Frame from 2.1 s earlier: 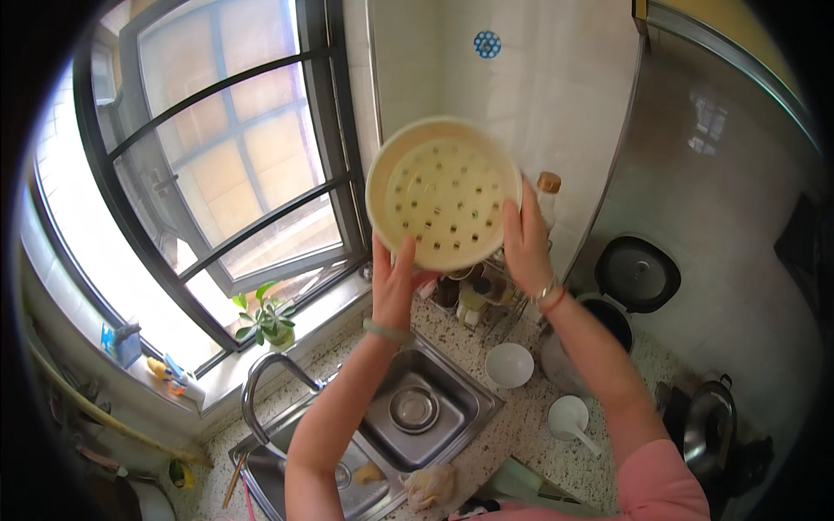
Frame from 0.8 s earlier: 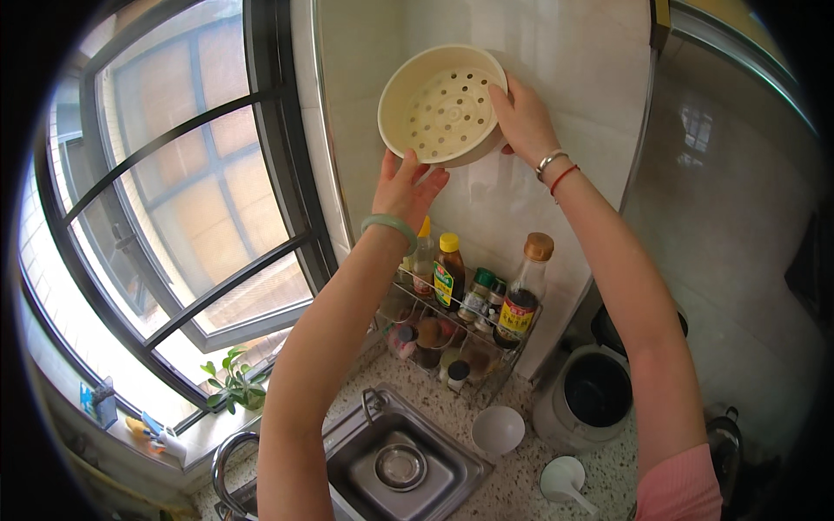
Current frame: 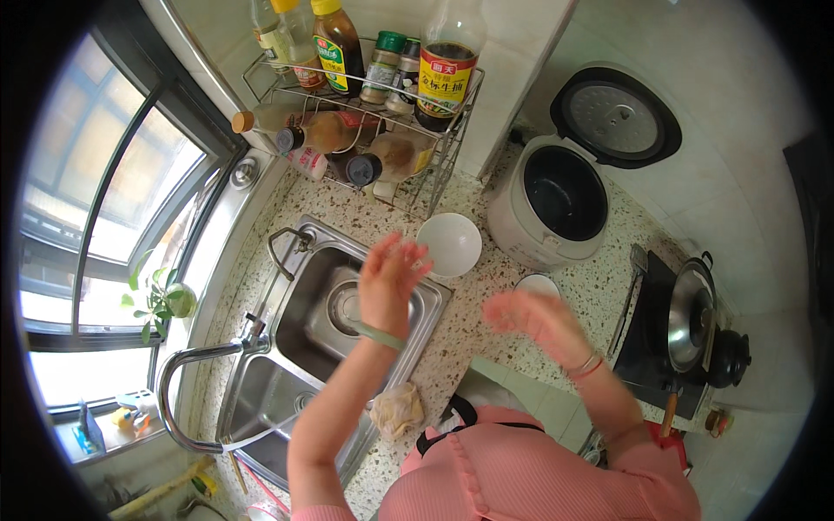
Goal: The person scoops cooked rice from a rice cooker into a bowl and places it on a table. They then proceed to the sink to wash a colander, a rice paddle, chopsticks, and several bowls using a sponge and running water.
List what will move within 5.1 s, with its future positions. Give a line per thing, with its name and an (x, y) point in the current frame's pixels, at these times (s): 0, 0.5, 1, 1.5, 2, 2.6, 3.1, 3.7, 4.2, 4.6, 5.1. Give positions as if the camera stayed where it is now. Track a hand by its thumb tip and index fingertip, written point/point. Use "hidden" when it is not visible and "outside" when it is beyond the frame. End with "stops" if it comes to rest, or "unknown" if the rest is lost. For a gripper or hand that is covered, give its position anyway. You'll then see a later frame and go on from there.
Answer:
plain white bowl: (448, 245) (449, 242) (350, 363) (317, 424) (323, 416) (326, 424) (307, 433) stops
white bowl with dark rim: (537, 287) (537, 287) (447, 337) (297, 407) (312, 378) (303, 396) stops
white rice paddle: (549, 320) (549, 320) (461, 341) (290, 414) (303, 393) (289, 420) stops
chrome faucet handle: (253, 326) (253, 326) (253, 326) (253, 326) hidden hidden (265, 309) (266, 309) hidden hidden hidden
left hand: (401, 251)/(400, 231) (437, 263)/(422, 251) (356, 391)/(344, 376) (329, 435)/(315, 427) (329, 432)/(317, 426) (329, 440)/(321, 444) (316, 437)/(302, 436) (316, 441)/(304, 440) (297, 453)/(295, 447) (282, 486)/(265, 483) (281, 482)/(275, 482)
right hand: (527, 293)/(497, 301) (530, 319)/(519, 317) (465, 353)/(454, 351) (319, 410)/(317, 410) (326, 383)/(327, 389) (319, 401)/(333, 409) (257, 291)/(267, 291) (263, 292)/(265, 295) (272, 329)/(284, 327) (262, 396)/(269, 407) (262, 395)/(271, 406)

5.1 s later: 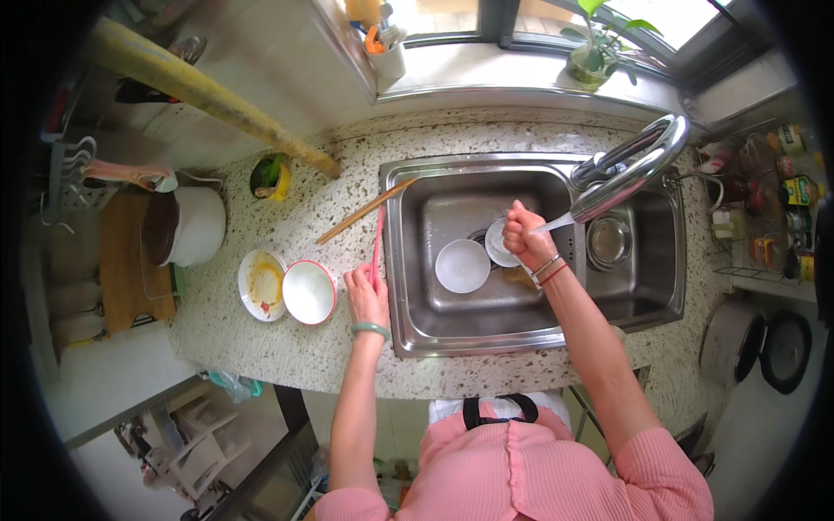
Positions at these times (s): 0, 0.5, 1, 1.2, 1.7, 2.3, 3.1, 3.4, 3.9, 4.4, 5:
pink chopsticks: (377, 250) (511, 258) (499, 259) (502, 269) (504, 270) (501, 256) (501, 283) (510, 286) (503, 285) (501, 273) (361, 200)
left hand: (381, 276)/(374, 268) (504, 271)/(508, 277) (499, 264)/(504, 280) (501, 267)/(506, 282) (498, 266)/(504, 277) (497, 274)/(501, 285) (499, 280)/(505, 296) (503, 275)/(505, 287) (498, 286)/(502, 304) (493, 271)/(493, 283) (373, 229)/(362, 219)
right hand: (515, 201)/(510, 218) (520, 237)/(510, 241) (505, 233)/(496, 245) (502, 239)/(491, 246) (506, 245)/(502, 254) (496, 249)/(488, 258) (501, 246)/(492, 250) (512, 235)/(508, 248) (506, 231)/(499, 241) (503, 243)/(495, 253) (503, 214)/(491, 212)

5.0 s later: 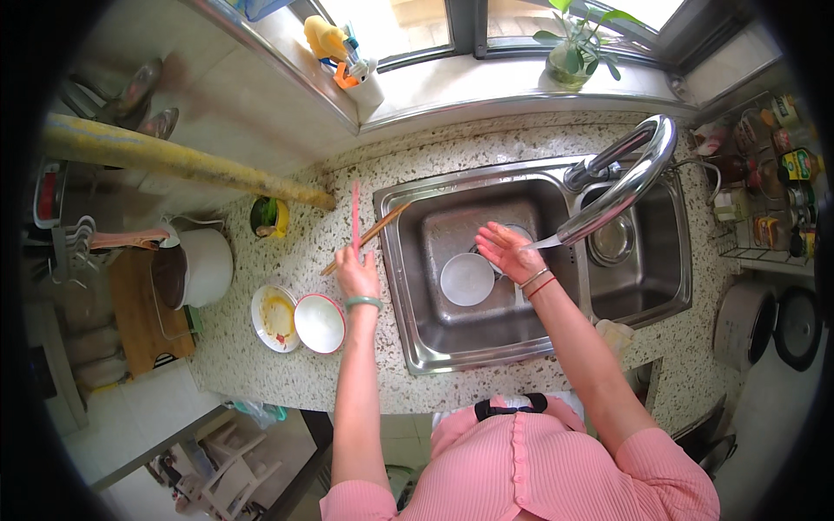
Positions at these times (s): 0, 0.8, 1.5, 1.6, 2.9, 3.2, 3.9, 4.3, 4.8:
pink chopsticks: (356, 234) (479, 273) (482, 292) (481, 292) (477, 306) (475, 298) (477, 303) (475, 307) (487, 281)
wooden chopsticks: (367, 237) (493, 286) (501, 291) (501, 291) (499, 291) (494, 289) (494, 295) (492, 301) (502, 277)
left hand: (374, 255)/(362, 247) (496, 293)/(488, 292) (499, 299)/(495, 307) (498, 297)/(495, 305) (488, 298)/(501, 306) (488, 289)/(497, 298) (482, 291)/(496, 297) (484, 297)/(498, 302) (498, 293)/(504, 300)
right hand: (500, 226)/(488, 224) (494, 255)/(483, 265) (504, 243)/(499, 252) (504, 244)/(500, 253) (506, 238)/(504, 251) (499, 265)/(491, 279) (507, 257)/(501, 268) (502, 239)/(500, 246) (499, 275)/(489, 284)

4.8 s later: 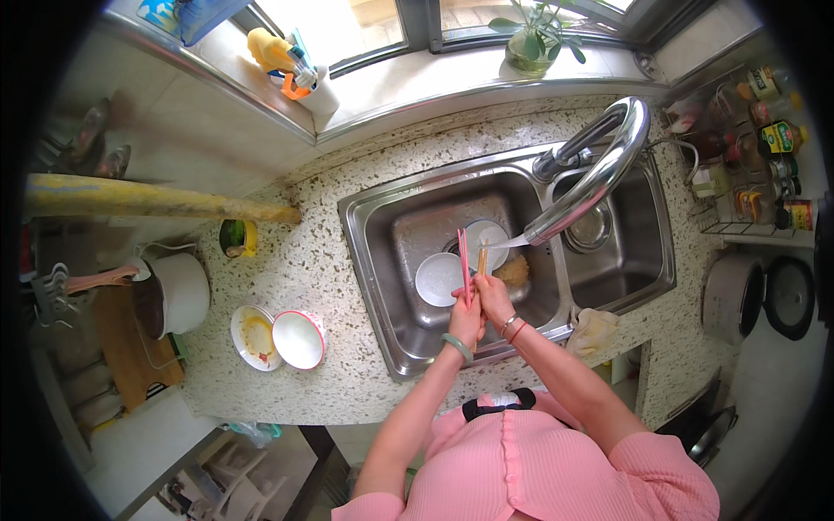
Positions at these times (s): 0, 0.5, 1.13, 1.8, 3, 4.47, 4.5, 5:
pink chopsticks: (467, 279) (469, 301) (482, 296) (482, 294) (480, 310) (477, 299) (479, 294) (444, 343)
wooden chopsticks: (481, 274) (483, 305) (490, 299) (487, 310) (490, 311) (486, 298) (489, 293) (456, 342)
left hand: (478, 290)/(485, 296) (482, 297)/(497, 310) (485, 294)/(491, 314) (486, 300)/(491, 319) (490, 302)/(501, 316) (429, 331)/(442, 323) (426, 332)/(437, 324) (364, 350)/(378, 337)
right hand: (478, 270)/(469, 280) (485, 252)/(470, 259) (480, 229)/(478, 242) (485, 233)/(477, 241) (495, 230)/(480, 247) (498, 252)/(490, 271) (505, 252)/(494, 271) (434, 338)/(440, 342)

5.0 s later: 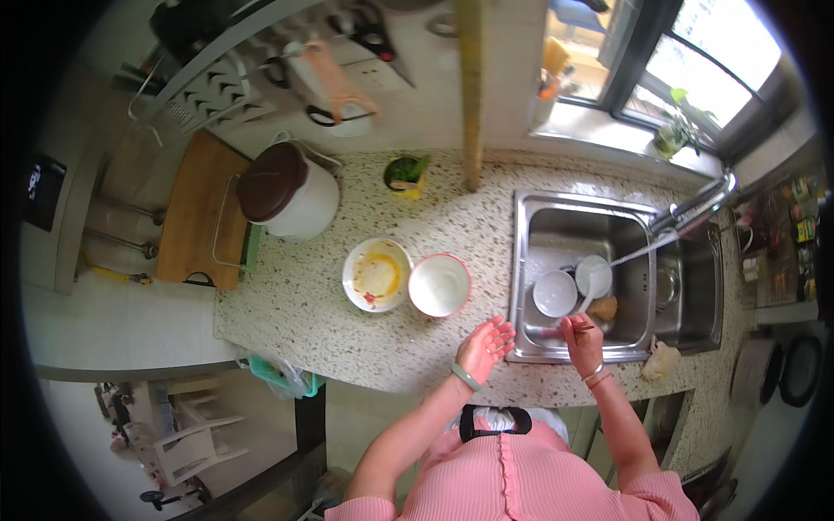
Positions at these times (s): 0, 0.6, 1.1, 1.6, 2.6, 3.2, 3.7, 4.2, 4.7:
pink chopsticks: (568, 328) (503, 140) (122, 37) (149, 56) hidden hidden hidden hidden hidden
wooden chopsticks: (580, 328) (523, 149) (125, 34) (148, 45) hidden hidden hidden hidden hidden
shallow white dish with flower print: (378, 275) (378, 275) (378, 275) (378, 275) (388, 279) (524, 261) (541, 266) stops
white bowl with red rim: (439, 285) (439, 285) (439, 285) (439, 285) (450, 290) (612, 293) (617, 308) (612, 308) (601, 286)
left hand: (491, 321)/(501, 316) (375, 176)/(411, 150) (145, 133)/(168, 106) (168, 164)/(183, 139) (364, 296)/(364, 283) (487, 282)/(489, 267) (526, 277)/(519, 275) (519, 267)/(511, 267) (523, 275)/(516, 275)
right hand: (563, 321)/(564, 327) (589, 113)/(561, 137) unknown

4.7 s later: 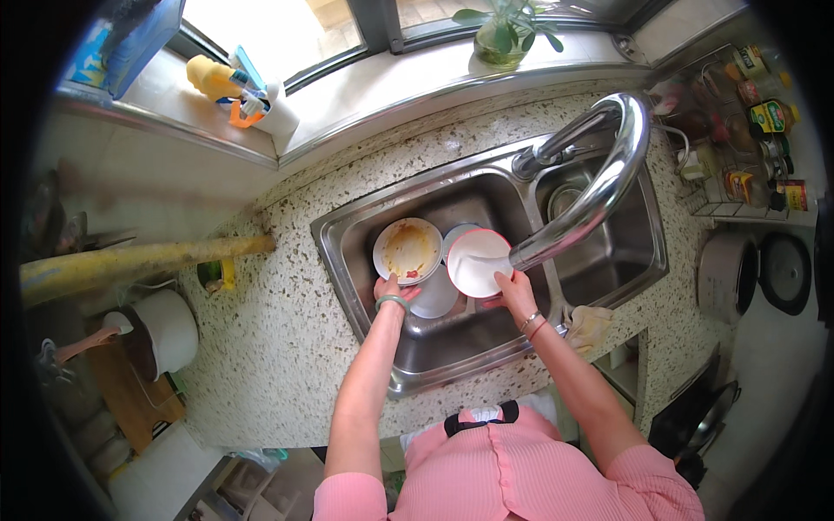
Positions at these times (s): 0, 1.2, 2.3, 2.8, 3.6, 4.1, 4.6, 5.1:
left hand: (395, 273)/(391, 271) (453, 269)/(443, 257) (465, 275)/(457, 264) (470, 276)/(460, 266) (468, 255)/(457, 247) (469, 268)/(458, 251) (461, 267)/(453, 262) (463, 264)/(450, 253)
right hand: (495, 272)/(494, 264) (489, 288)/(495, 256) (495, 278)/(507, 246) (498, 285)/(511, 250) (501, 284)/(517, 245) (502, 292)/(517, 251) (502, 292)/(515, 253) (494, 296)/(509, 258)

